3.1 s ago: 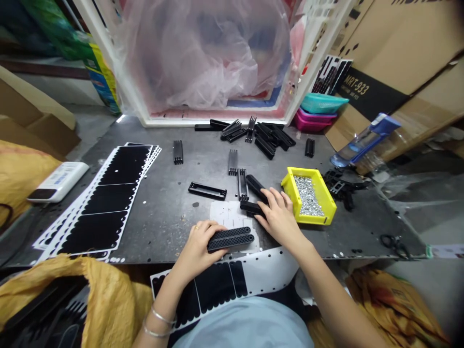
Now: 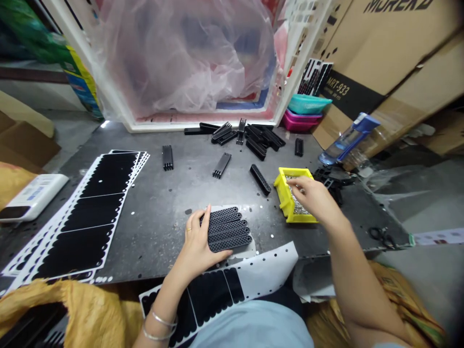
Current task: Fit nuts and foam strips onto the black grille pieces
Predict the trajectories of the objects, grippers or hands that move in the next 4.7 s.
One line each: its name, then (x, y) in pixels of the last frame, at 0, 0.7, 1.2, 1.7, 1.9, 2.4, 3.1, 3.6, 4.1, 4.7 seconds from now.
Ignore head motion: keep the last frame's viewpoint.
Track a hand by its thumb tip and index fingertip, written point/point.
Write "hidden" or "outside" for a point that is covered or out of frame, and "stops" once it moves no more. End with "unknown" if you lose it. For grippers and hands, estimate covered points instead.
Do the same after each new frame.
left hand: (227, 251)/(210, 207) (231, 250)/(210, 207) (229, 249)/(215, 210) (213, 221)/(215, 222) (201, 221)/(205, 218) (202, 228)/(209, 220) (206, 231)/(210, 218) (217, 228)/(226, 222) (214, 227)/(220, 217) (205, 236)/(211, 227)
right hand: (286, 190)/(279, 188) (258, 205)/(254, 207) (232, 230)/(228, 229) (228, 220)/(225, 218) (233, 213)/(232, 214) (243, 213)/(236, 210) (241, 216)/(239, 215) (236, 214)/(234, 214) (243, 227)/(238, 216) (245, 223)/(239, 218)

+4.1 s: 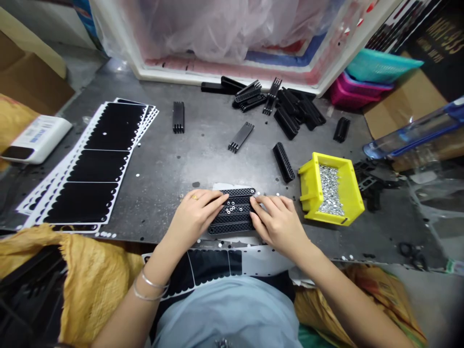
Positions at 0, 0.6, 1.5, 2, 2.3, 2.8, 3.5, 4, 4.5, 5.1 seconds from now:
left hand: (221, 207)/(229, 197) (210, 215)/(218, 207) (209, 214)/(213, 206) (209, 214)/(213, 207) (209, 214)/(214, 207) (212, 216)/(219, 212) (214, 229)/(216, 213) (222, 230)/(217, 213) (221, 225)/(225, 220) (217, 233)/(218, 225)
right hand: (254, 213)/(249, 200) (257, 209)/(250, 201) (250, 212)/(249, 198) (250, 208)/(249, 202) (264, 201)/(255, 200) (254, 214)/(248, 208) (259, 218)/(253, 207) (241, 212)/(240, 213) (259, 231)/(256, 218) (261, 232)/(258, 218)

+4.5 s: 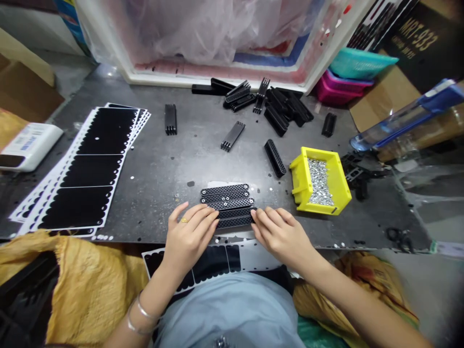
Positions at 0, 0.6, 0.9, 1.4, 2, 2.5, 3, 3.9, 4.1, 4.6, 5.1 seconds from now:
left hand: (216, 220)/(220, 216) (213, 229)/(214, 220) (215, 228)/(214, 223) (216, 227)/(213, 223) (218, 226)/(214, 209) (232, 225)/(217, 186) (213, 219)/(218, 220) (211, 228)/(213, 233) (210, 228)/(212, 234) (201, 229)/(207, 235) (202, 226)/(204, 231)
right hand: (254, 224)/(250, 213) (255, 225)/(252, 213) (256, 226)/(252, 214) (256, 224)/(253, 212) (258, 224)/(257, 210) (243, 206)/(239, 203) (260, 223)/(253, 215) stops

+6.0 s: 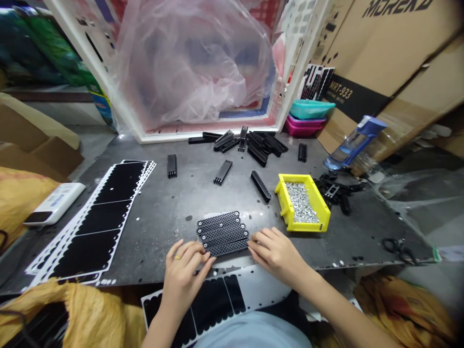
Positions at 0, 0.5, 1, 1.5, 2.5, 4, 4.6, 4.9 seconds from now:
left hand: (209, 255)/(207, 263) (209, 256)/(207, 264) (211, 256)/(207, 263) (212, 257)/(207, 263) (211, 256)/(208, 262) (244, 248)/(254, 242) (245, 248)/(255, 242) (243, 252)/(256, 241)
right hand: (250, 245)/(249, 246) (246, 251)/(246, 256) (248, 246)/(251, 255) (253, 246)/(255, 251) (258, 240)/(256, 245) (288, 225)/(276, 218) (284, 242)/(272, 235) (267, 259)/(259, 252)

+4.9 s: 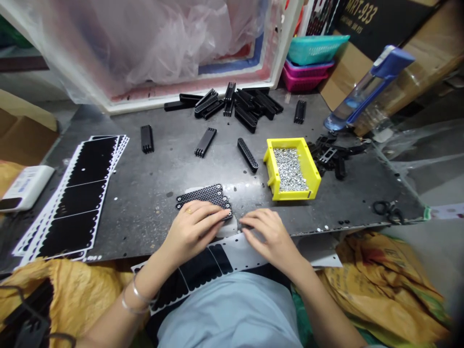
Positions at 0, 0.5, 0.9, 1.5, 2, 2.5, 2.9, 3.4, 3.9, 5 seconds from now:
white backing sheet with black foam strips: (216, 263) (228, 266) (222, 254) (209, 253) (209, 253) (220, 259) (222, 257) stops
black foam strip: hidden hidden (225, 231) (206, 230) (210, 224) stops
black foam strip: hidden hidden hidden hidden hidden hidden (242, 246) (197, 221) (205, 217) (208, 215)
left hand: (220, 226)/(232, 215) (218, 245)/(224, 251) (202, 241)/(203, 236) (184, 231)/(188, 233) (185, 230)/(186, 237) (202, 249)/(205, 246) (206, 251)/(209, 249) (182, 223)/(186, 226) (184, 222)/(185, 229) (192, 234)/(189, 220)
right hand: (247, 230)/(238, 225) (238, 254)/(224, 249) (228, 234)/(216, 224) (190, 237)/(186, 235) (223, 219)/(218, 219) (218, 248)/(210, 241) (230, 242)/(229, 236) (189, 227)/(187, 226) (218, 211)/(214, 210) (229, 210)/(217, 203)

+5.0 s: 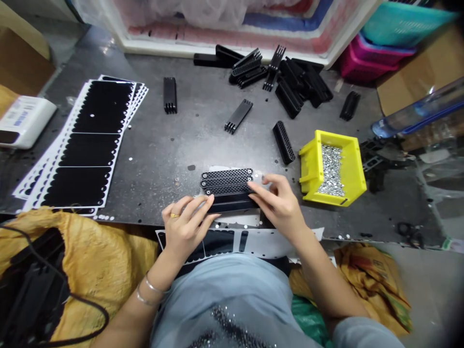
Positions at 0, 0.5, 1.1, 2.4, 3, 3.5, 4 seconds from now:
white backing sheet with black foam strips: (239, 241) (237, 246) (236, 248) (235, 241) (233, 251) (233, 243) (228, 243)
black foam strip: hidden hidden (253, 256) (226, 191) stops
black foam strip: hidden hidden hidden hidden (219, 240) (236, 217) (209, 184)
left hand: (212, 214)/(214, 200) (216, 231)/(223, 227) (227, 237)/(238, 232) (204, 191)/(203, 199) (213, 234)/(216, 236) (211, 219)/(211, 221) (198, 183)/(202, 185)
right hand: (261, 200)/(252, 190) (233, 236)/(225, 229) (274, 254)/(272, 257) (248, 187)/(244, 187) (228, 241)/(218, 233) (251, 207)/(247, 195) (211, 188)/(206, 189)

